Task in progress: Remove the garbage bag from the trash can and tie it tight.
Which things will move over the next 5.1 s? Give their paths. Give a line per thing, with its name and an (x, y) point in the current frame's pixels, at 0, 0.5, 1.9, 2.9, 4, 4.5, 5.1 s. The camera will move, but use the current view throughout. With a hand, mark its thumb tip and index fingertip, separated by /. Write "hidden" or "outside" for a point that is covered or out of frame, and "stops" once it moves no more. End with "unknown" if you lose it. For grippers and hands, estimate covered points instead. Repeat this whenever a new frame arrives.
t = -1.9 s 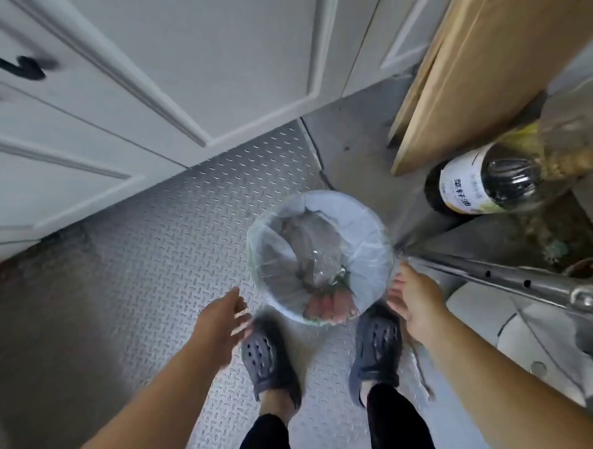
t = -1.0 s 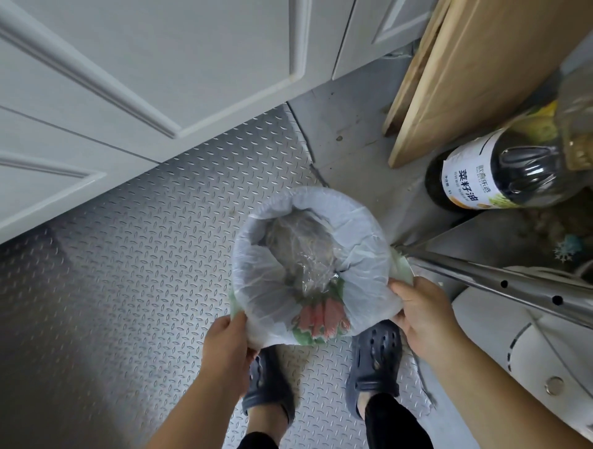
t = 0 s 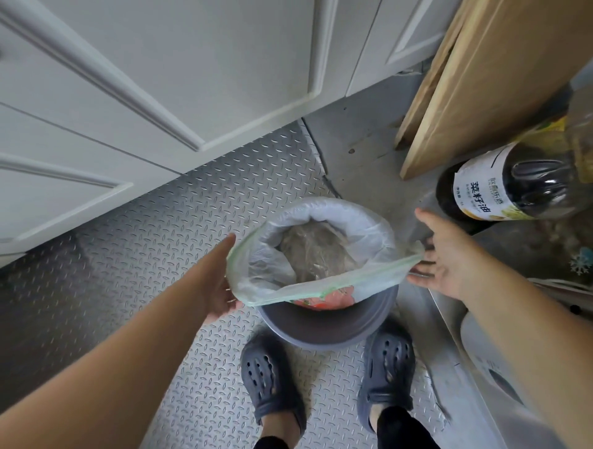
white and green plastic garbage bag: (320, 255) (324, 252) (323, 248) (326, 254) (320, 271) (329, 284) (326, 287)
left hand: (237, 236)/(251, 267) (252, 224)/(248, 224) (283, 285)/(288, 256) (252, 213)/(264, 214) (311, 249)/(320, 262) (342, 238)/(338, 248) (353, 231)/(343, 231)
right hand: (406, 211)/(410, 236) (390, 233)/(389, 234) (363, 271)/(365, 252) (395, 226)/(393, 223) (309, 240)/(304, 249) (310, 259)/(321, 258) (300, 258)/(306, 260)

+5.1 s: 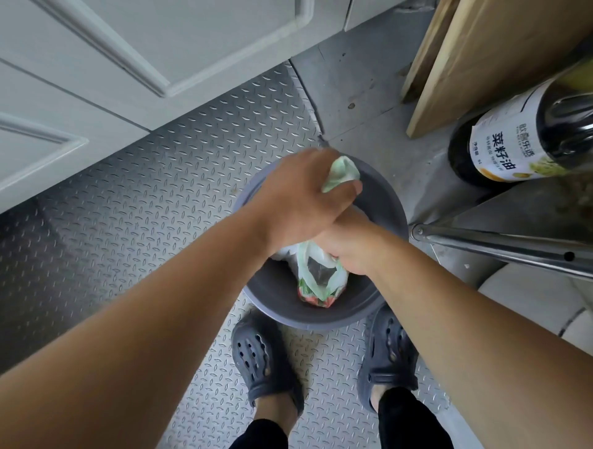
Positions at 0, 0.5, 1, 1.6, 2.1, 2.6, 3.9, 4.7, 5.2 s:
white and green plastic garbage bag: (321, 255) (319, 232) (320, 238) (321, 240) (327, 239) (325, 236) (314, 241) (322, 244) (313, 238)
left hand: (354, 183)/(342, 184) (341, 245)/(314, 201) (326, 227)/(305, 206) (340, 237)/(343, 219) (339, 228)/(338, 236) (326, 232)/(338, 234) (315, 205)/(318, 206) (239, 213)/(234, 227) (304, 204)/(302, 215)
right hand: (290, 222)/(295, 223) (319, 180)/(294, 199) (303, 197)/(293, 210) (311, 190)/(301, 200) (322, 189)/(334, 232) (336, 178)/(319, 213) (344, 232)/(343, 227) (372, 247)/(394, 268) (294, 234)/(294, 221)

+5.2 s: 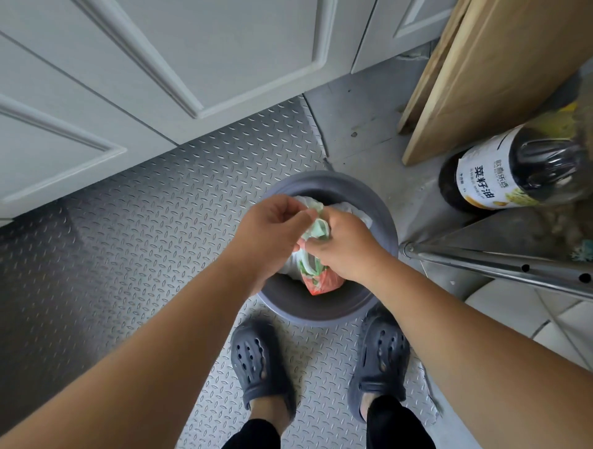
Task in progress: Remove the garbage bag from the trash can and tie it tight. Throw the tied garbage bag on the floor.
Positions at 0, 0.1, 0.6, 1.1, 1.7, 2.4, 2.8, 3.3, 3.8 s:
white and green plastic garbage bag: (317, 243) (317, 245) (308, 254) hidden hidden hidden hidden hidden hidden
left hand: (312, 213)/(310, 222) (308, 215)/(308, 227) (211, 332)/(215, 345) unknown
right hand: (300, 239)/(301, 228) (306, 240)/(309, 244) (322, 246)/(337, 260) unknown

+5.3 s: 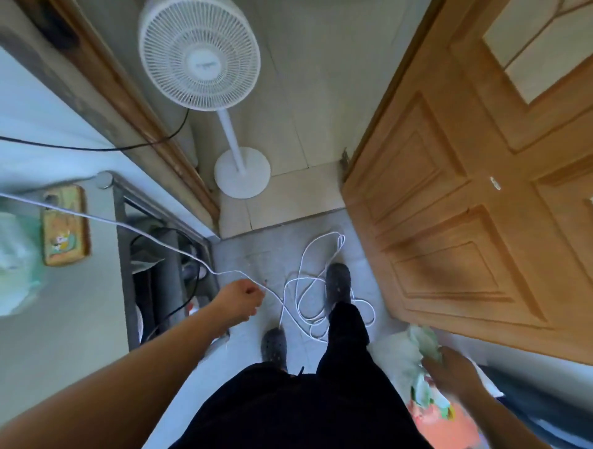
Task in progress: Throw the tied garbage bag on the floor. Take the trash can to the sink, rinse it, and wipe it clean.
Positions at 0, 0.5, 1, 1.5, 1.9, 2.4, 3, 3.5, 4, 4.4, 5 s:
white and green plastic garbage bag: (422, 380) (358, 222) (273, 235) (233, 252) (232, 253) (233, 251) (233, 251) (233, 251) hidden hidden hidden
left hand: (259, 297)/(259, 304) (257, 308)/(260, 315) (277, 297)/(282, 301) (273, 292)/(274, 300) (264, 295)/(267, 302) (266, 315)/(272, 321) (260, 380)/(271, 383) outside outside outside outside
right hand: (411, 384)/(419, 375) (365, 220)/(370, 220) (269, 220)/(273, 224) (228, 240)/(234, 241) (234, 248)/(233, 245) (257, 253)/(262, 252) (298, 254)/(302, 249) (266, 276)/(265, 273) outside outside outside

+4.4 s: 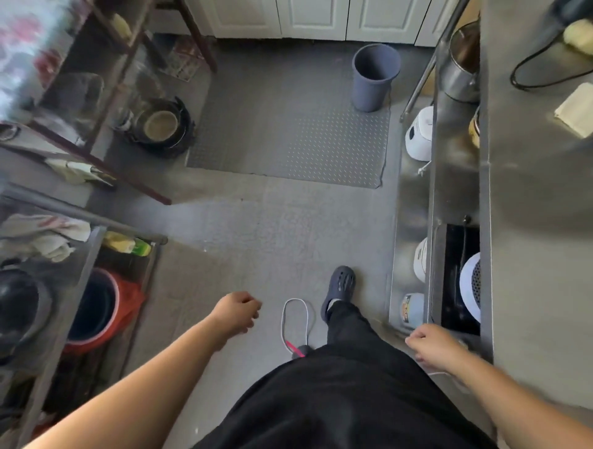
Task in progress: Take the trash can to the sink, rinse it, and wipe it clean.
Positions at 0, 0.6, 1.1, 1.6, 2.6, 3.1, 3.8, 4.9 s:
gray-purple plastic trash can: (374, 76) (374, 76) (374, 76) (374, 76) (374, 76) (374, 76) (358, 71) (268, 54)
left hand: (255, 306)/(258, 314) (241, 245)/(243, 252) (244, 125)/(239, 129) (300, 38)/(298, 45) (343, 64)/(341, 67) (361, 69)/(357, 78) (339, 75)/(340, 75) (269, 66)/(264, 66)
right hand: (413, 345)/(422, 350) (404, 180)/(404, 184) (398, 145)/(400, 133) (408, 105)/(410, 99) (371, 85)/(369, 88) (367, 100)/(365, 100) (371, 97)/(369, 96) (390, 13)/(395, 3)

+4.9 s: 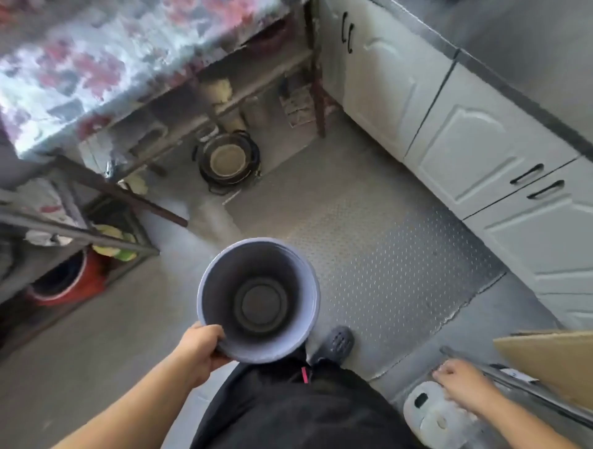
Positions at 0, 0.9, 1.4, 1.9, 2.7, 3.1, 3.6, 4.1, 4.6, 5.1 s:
gray-purple plastic trash can: (258, 300) (54, 437) (21, 405) outside outside outside outside outside outside outside
left hand: (223, 342)/(227, 327) outside outside outside outside outside outside outside outside outside
right hand: (443, 381)/(451, 390) (134, 341)/(144, 344) (140, 272)/(138, 270) outside outside outside outside outside outside outside

